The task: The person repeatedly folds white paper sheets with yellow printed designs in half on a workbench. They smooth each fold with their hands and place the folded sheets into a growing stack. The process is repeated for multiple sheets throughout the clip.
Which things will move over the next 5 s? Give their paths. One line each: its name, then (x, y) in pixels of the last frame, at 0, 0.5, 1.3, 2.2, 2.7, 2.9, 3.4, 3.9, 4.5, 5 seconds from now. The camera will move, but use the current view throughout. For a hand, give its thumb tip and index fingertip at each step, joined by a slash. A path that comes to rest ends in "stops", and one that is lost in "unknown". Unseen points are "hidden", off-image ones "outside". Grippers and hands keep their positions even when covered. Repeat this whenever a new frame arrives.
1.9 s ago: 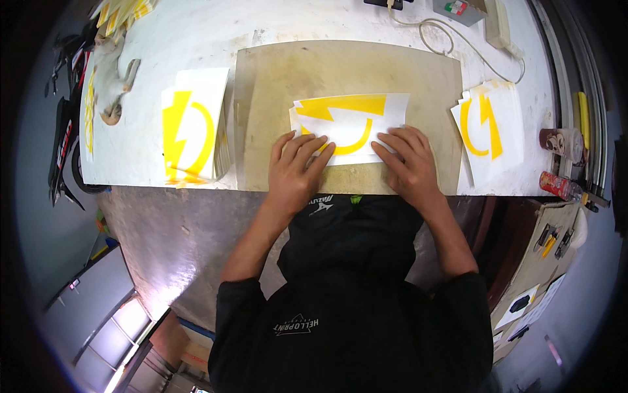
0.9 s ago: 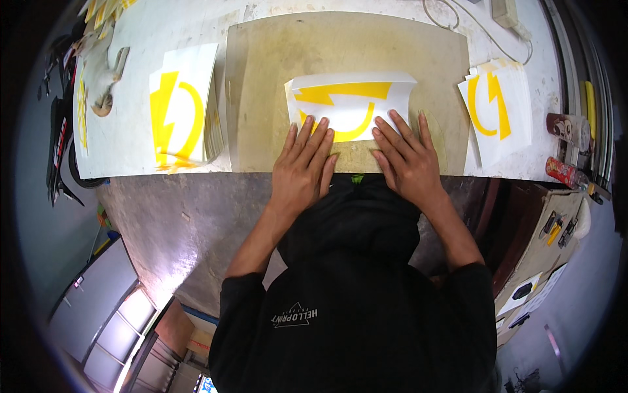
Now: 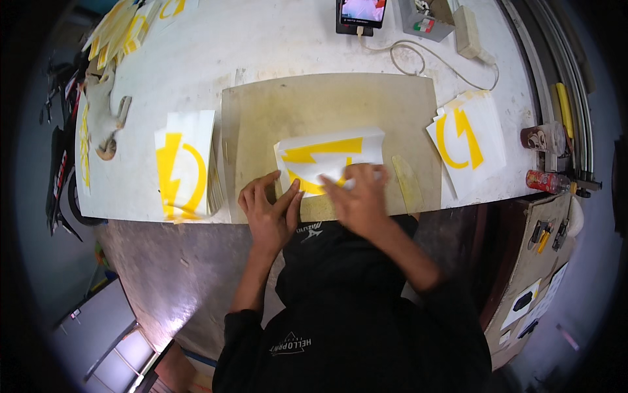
white paper sheet with yellow logo: (329, 162) (324, 163) (326, 162) (333, 163) (344, 166) (343, 164) (340, 167) (339, 163) (322, 135) (186, 169)
translucent yellowish plastic scraper: (406, 182) hidden hidden hidden (361, 145) (359, 174) (351, 239) (347, 201) (410, 172) (410, 172)
left hand: (297, 196)/(296, 183) (310, 206)/(322, 185) (319, 182)/(300, 144) (330, 185)/(298, 151) (335, 158)/(329, 129) (333, 141)/(343, 128) (334, 189)/(331, 161) (333, 203)/(336, 163) (311, 170)/(312, 158) (188, 218)/(185, 205)
right hand: (335, 190)/(326, 177) (342, 165)/(340, 141) (335, 161)/(337, 129) (341, 173)/(334, 157) (363, 151)/(360, 133) (348, 193)/(333, 183) (372, 246)/(362, 238) (365, 203)/(355, 191) (424, 179)/(439, 160) (449, 171)/(463, 154)

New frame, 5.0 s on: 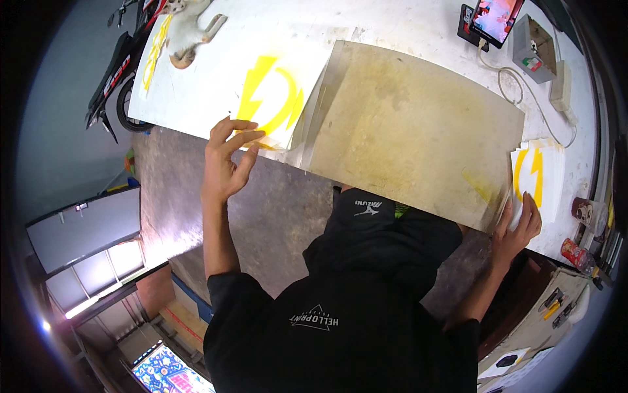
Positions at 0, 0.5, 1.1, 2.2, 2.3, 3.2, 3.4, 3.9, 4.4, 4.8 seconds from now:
white paper sheet with yellow logo: (538, 179) (541, 177) (427, 165) (423, 170) (423, 168) (431, 151) (431, 149) (435, 130) (432, 138) (426, 139)
left hand: (256, 146)/(258, 132) (275, 169)/(260, 141) (364, 151)/(383, 152) (391, 170)/(391, 151) (393, 160)/(395, 143) (381, 135)/(385, 131) (379, 125)/(384, 128) (386, 147)/(367, 112) (397, 175)/(409, 162) (373, 195)/(378, 166)
right hand: (509, 204)/(526, 194) (522, 211)/(525, 203) (460, 173)/(459, 169) (447, 162)/(431, 160) (452, 159)/(435, 158) (461, 166)/(459, 167) (460, 172)/(459, 169) (449, 154)/(453, 150) (422, 189)/(427, 173) (416, 197)/(426, 183)

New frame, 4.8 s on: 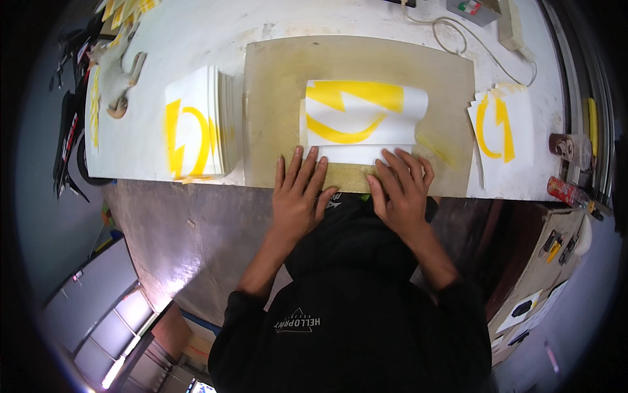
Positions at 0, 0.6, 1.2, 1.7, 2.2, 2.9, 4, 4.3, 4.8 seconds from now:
white paper sheet with yellow logo: (361, 121) (365, 108) (365, 109) (367, 108) (363, 112) (361, 109) (362, 128) stops
left hand: (329, 189)/(324, 159) (344, 180)/(336, 160) (336, 157)/(327, 149) (341, 157)/(324, 115) (333, 169)/(317, 75) (346, 157)/(334, 90) (341, 176)/(343, 152) stops
right hand: (373, 180)/(379, 163) (329, 128)/(331, 88) (329, 125)/(328, 86) (334, 115)/(326, 84) (351, 106)/(360, 68) (393, 148)/(393, 112) unknown

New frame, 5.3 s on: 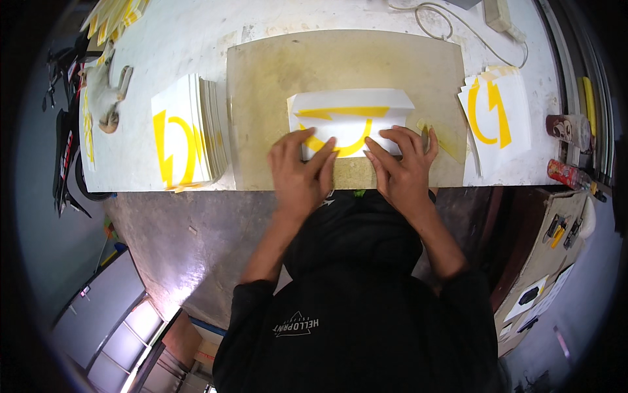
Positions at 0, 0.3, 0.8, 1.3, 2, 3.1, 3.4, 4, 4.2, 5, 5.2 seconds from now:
white paper sheet with yellow logo: (349, 124) (351, 124) (351, 124) (354, 124) (349, 127) (362, 133) (361, 132) (360, 119) (352, 117) stops
translucent yellowish plastic scraper: (442, 141) (442, 141) (442, 141) (442, 141) (437, 143) (389, 102) (381, 122) (362, 165) (369, 131) (356, 168) (358, 156)
left hand: (326, 156)/(328, 143) (304, 157)/(303, 144) (320, 169)/(333, 148) (341, 146)/(337, 113) (339, 156)/(314, 117) (360, 163)/(337, 120) (332, 83)/(362, 90) (339, 130)/(350, 102) (333, 137)/(341, 102) (345, 143)/(349, 107) (347, 156)/(352, 110)
right hand: (373, 158)/(370, 143) (333, 157)/(326, 142) (389, 148)/(392, 127) (342, 96)/(342, 83) (434, 152)/(455, 136) (403, 117)/(401, 102) (351, 159)/(341, 146) (380, 183)/(375, 174) (398, 149)/(390, 138) (384, 181)/(374, 167) (379, 161)/(368, 147)

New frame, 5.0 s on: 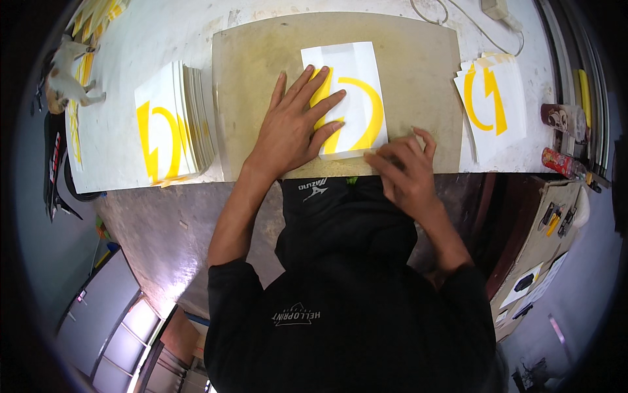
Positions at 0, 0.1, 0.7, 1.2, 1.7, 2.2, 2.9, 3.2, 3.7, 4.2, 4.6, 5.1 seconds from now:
white paper sheet with yellow logo: (345, 100) (345, 98) (342, 95) (148, 106) (159, 126) stops
white paper sheet with yellow logo: (494, 104) (494, 104) (494, 104) (498, 97) (380, 100) (339, 135) (350, 152) (349, 137) (343, 125) (341, 97) (338, 87) (341, 98)
translucent yellowish plastic scraper: (348, 154) (351, 143) (419, 123) stops
left hand: (337, 129)/(341, 92) (339, 142)/(344, 95) (349, 155)/(354, 129) (163, 170)/(163, 163) (304, 155)/(304, 123) (274, 137)/(296, 131) (281, 126)/(297, 126) (293, 140)/(270, 118) (309, 134)/(308, 113) (289, 118)/(301, 83) (295, 112)/(304, 104) (286, 100)/(298, 92)
right hand: (378, 167)/(367, 153) (373, 148)/(361, 132) (438, 133)/(453, 115) (472, 129)/(475, 119) (390, 171)/(388, 165) (401, 136)/(401, 135) (407, 139)/(379, 124) (397, 116)/(370, 114) (382, 100)/(362, 115) (381, 133)/(379, 91) (381, 117)/(381, 105) (383, 120)/(385, 110)

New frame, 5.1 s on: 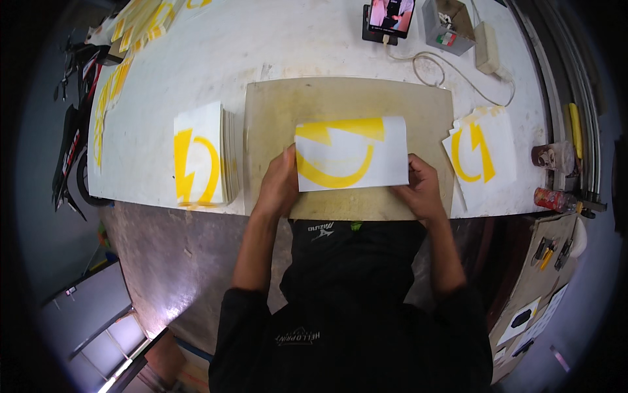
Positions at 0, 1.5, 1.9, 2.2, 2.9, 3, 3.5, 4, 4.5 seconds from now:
white paper sheet with yellow logo: (351, 153) (347, 152) (347, 152) (358, 143) stops
left hand: (306, 151)/(316, 145) (335, 213)/(332, 183) (332, 219)/(314, 182) (344, 223)/(325, 184) (344, 215)/(332, 186) (343, 215)/(332, 186) (335, 203)/(331, 187) (333, 190)/(319, 162) (329, 198)/(308, 113)
right hand: (386, 173)/(388, 164) (376, 216)/(382, 199) (333, 182)/(324, 161) (327, 171)/(320, 148) (319, 160)/(317, 124) (319, 157)/(317, 123) (320, 151)/(317, 118) (321, 149)/(317, 117) (326, 148)/(331, 107)

